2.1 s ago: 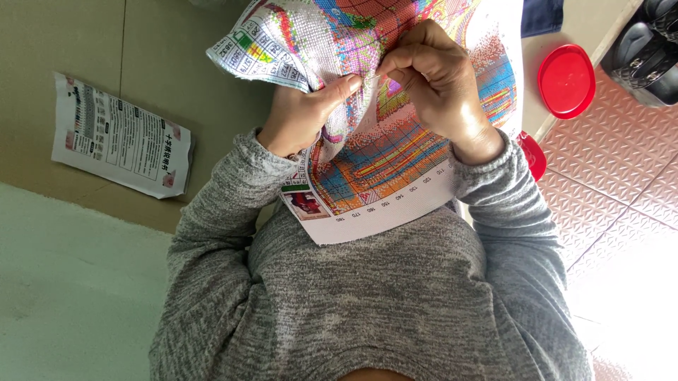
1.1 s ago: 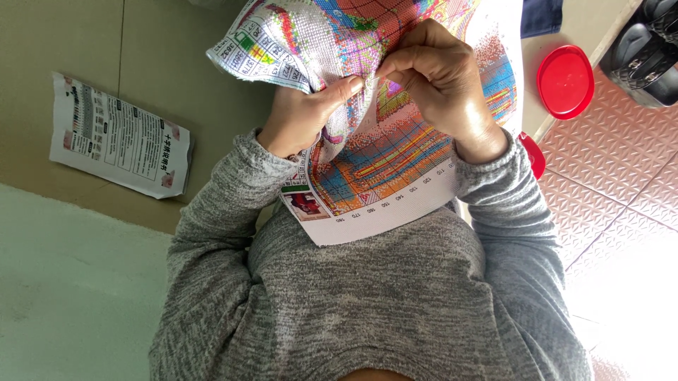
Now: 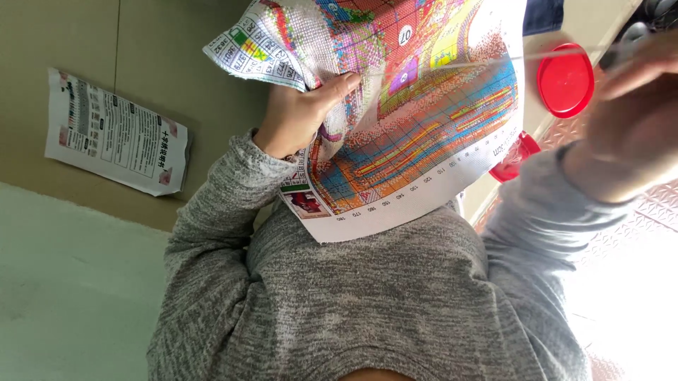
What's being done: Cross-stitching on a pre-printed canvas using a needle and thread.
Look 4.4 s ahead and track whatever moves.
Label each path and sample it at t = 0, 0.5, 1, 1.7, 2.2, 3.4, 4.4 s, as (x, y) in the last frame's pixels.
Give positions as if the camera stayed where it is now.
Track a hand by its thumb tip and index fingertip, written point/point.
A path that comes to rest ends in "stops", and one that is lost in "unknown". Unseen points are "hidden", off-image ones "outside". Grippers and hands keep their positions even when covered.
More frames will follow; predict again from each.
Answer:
needle with pale thread: (602, 55) (487, 30) (375, 70) (375, 73) (375, 70) (651, 43) (371, 71)
left hand: (310, 88)/(346, 67) (342, 97)/(351, 85) (313, 90)/(344, 66) (350, 99)/(358, 86) (355, 90)/(347, 75) (348, 88)/(337, 72) (356, 88)/(354, 78)
right hand: outside/(666, 69) (563, 20)/(535, 17) (394, 81)/(383, 73) (391, 76)/(386, 72) (387, 63)/(382, 67) outside/(643, 105) (391, 77)/(382, 71)

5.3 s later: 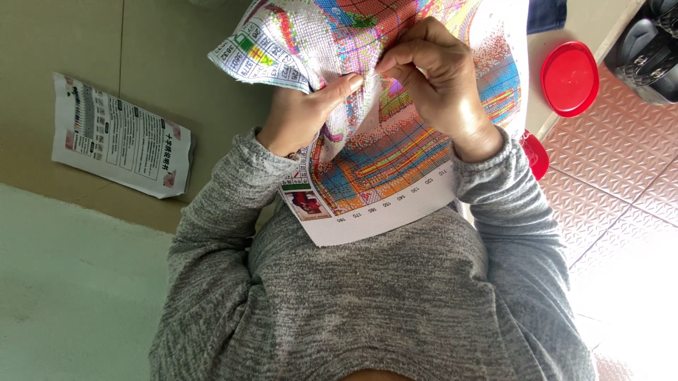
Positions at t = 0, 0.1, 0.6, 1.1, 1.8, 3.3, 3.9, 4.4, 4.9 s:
needle with pale thread: (372, 72) (372, 72) (372, 73) (369, 74) (631, 194) (370, 72) stops
left hand: (351, 96)/(353, 78) (350, 96)/(353, 78) (357, 92)/(349, 73) (353, 89)/(361, 68) (350, 86)/(342, 64) (351, 98)/(348, 76) (358, 88)/(352, 69) (356, 88)/(350, 70) (354, 94)/(359, 75)
right hand: (383, 64)/(381, 67) (383, 65)/(381, 67) (385, 67)/(380, 70) (380, 74)/(379, 68) outside (384, 69)/(379, 67) (390, 64)/(380, 67) (382, 61)/(379, 66) (380, 64)/(379, 66)

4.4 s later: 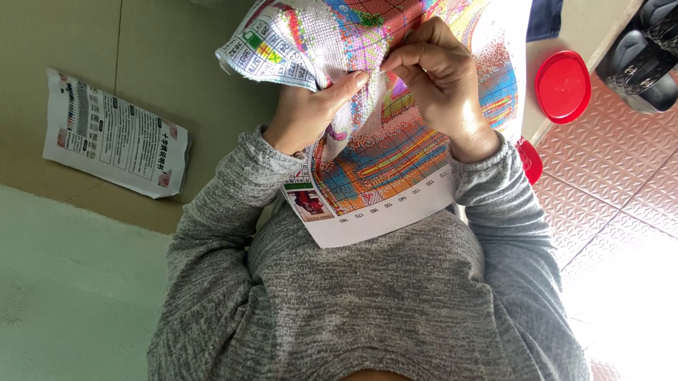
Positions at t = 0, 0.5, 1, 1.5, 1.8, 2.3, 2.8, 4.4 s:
printed cross-stitch canvas: (387, 103) (386, 104) (382, 102) (390, 99) (389, 101) (386, 101) (384, 102) (397, 69)
needle with pale thread: (377, 71) (376, 72) (384, 84) (389, 85) (391, 86) (370, 73) (372, 77) (357, 65)
left hand: (362, 89)/(356, 71) (359, 95)/(364, 77) (353, 93)/(356, 74) (352, 88)/(334, 56) (356, 91)/(353, 82) (351, 98)/(361, 81) (338, 97)/(358, 77) (329, 79)/(346, 56)
right hand: (389, 63)/(385, 68) (386, 66)/(386, 68) (404, 105)/(391, 99) unknown

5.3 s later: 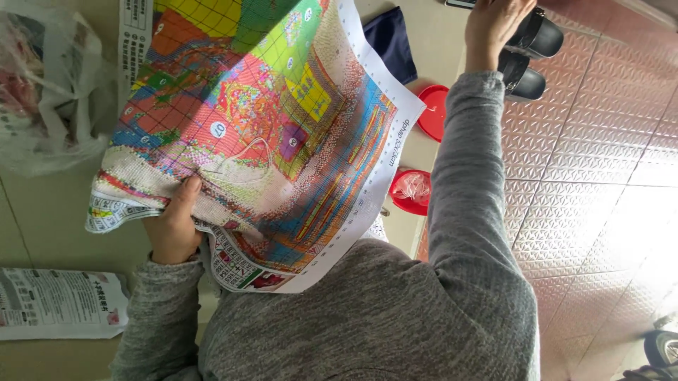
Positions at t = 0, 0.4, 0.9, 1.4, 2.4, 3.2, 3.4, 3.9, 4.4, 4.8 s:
printed cross-stitch canvas: (260, 132) (262, 133) (261, 132) (263, 131) (264, 126) (279, 173) (283, 197) (264, 197) stops
needle with pale thread: (217, 171) (219, 171) (219, 171) (221, 169) (227, 169) (224, 189) (223, 195) (221, 212) (228, 219) (226, 207)
smartphone: (462, 2) (464, 1) (467, 1) (470, 0) outside hidden hidden hidden hidden hidden
left hand: (197, 199)/(197, 181) (197, 198)/(199, 179) (200, 194)/(197, 179) (201, 195)/(204, 177) (204, 201)/(206, 181) (227, 220)/(232, 201) (239, 234)/(247, 224) (201, 220)/(200, 209) (210, 222)/(200, 210) (205, 213)/(199, 201)
right hand: outside (467, 7)/outside outside (418, 15)/outside outside (321, 93)/(335, 59) (308, 206)/(297, 165) (270, 271)/(251, 246) (273, 284)/(251, 282) (278, 274)/(255, 287)

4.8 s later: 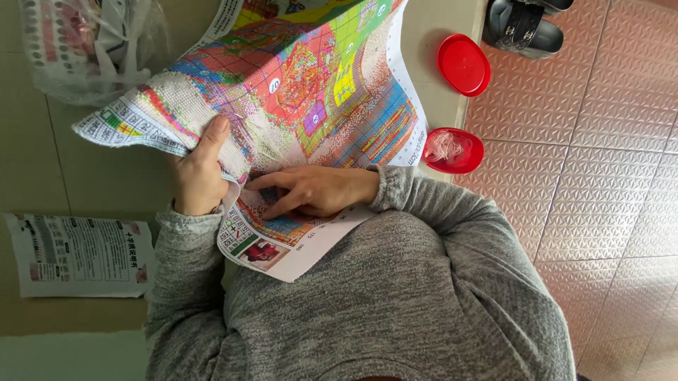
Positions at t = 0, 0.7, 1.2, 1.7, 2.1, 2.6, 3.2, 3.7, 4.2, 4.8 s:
printed cross-stitch canvas: (291, 119) (291, 134) (294, 147) (300, 134) (300, 95) (301, 68) (302, 76) (297, 75) (292, 75) (297, 83)
needle with pale thread: (246, 127) (255, 125) (263, 123) (265, 129) (267, 133) (268, 138) (269, 146) (267, 147) (264, 147) (263, 123)
left hand: (223, 128)/(218, 115) (244, 137)/(243, 154) (257, 139)/(244, 136) (261, 143)/(256, 130) (252, 153)/(254, 141) (244, 141)/(239, 120) (241, 154)/(240, 136) (241, 154)/(238, 142) (240, 153)/(237, 143) (249, 133)/(249, 119)
right hand: (291, 209)/(267, 217) (296, 204)/(279, 203) (276, 125)/(269, 112) (381, 29)/(380, 11) outside outside outside outside outside outside

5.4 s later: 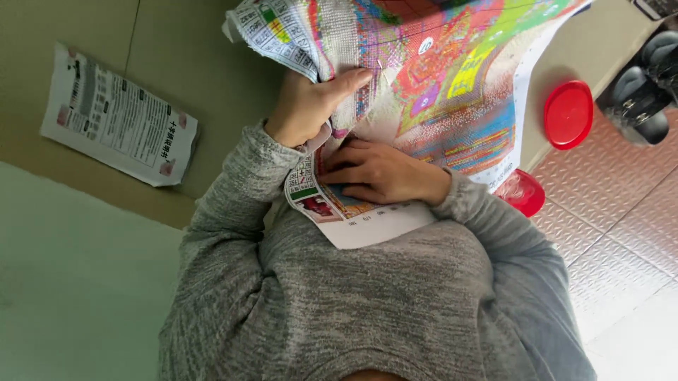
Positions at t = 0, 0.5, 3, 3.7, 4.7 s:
printed cross-stitch canvas: (403, 101) (391, 109) (409, 116) (405, 115) (393, 119)
needle with pale thread: (383, 76) (387, 73) (509, 67) (366, 88) (377, 52)
left hand: (364, 82)/(362, 70) (369, 88)/(358, 69) (358, 84)/(347, 79) (359, 53)/(354, 39) (366, 64)/(352, 42)
right hand: (345, 194)/(326, 182) (392, 79)/(399, 61) (614, 121)/(574, 50) (381, 87)/(372, 81) (403, 71)/(388, 54)

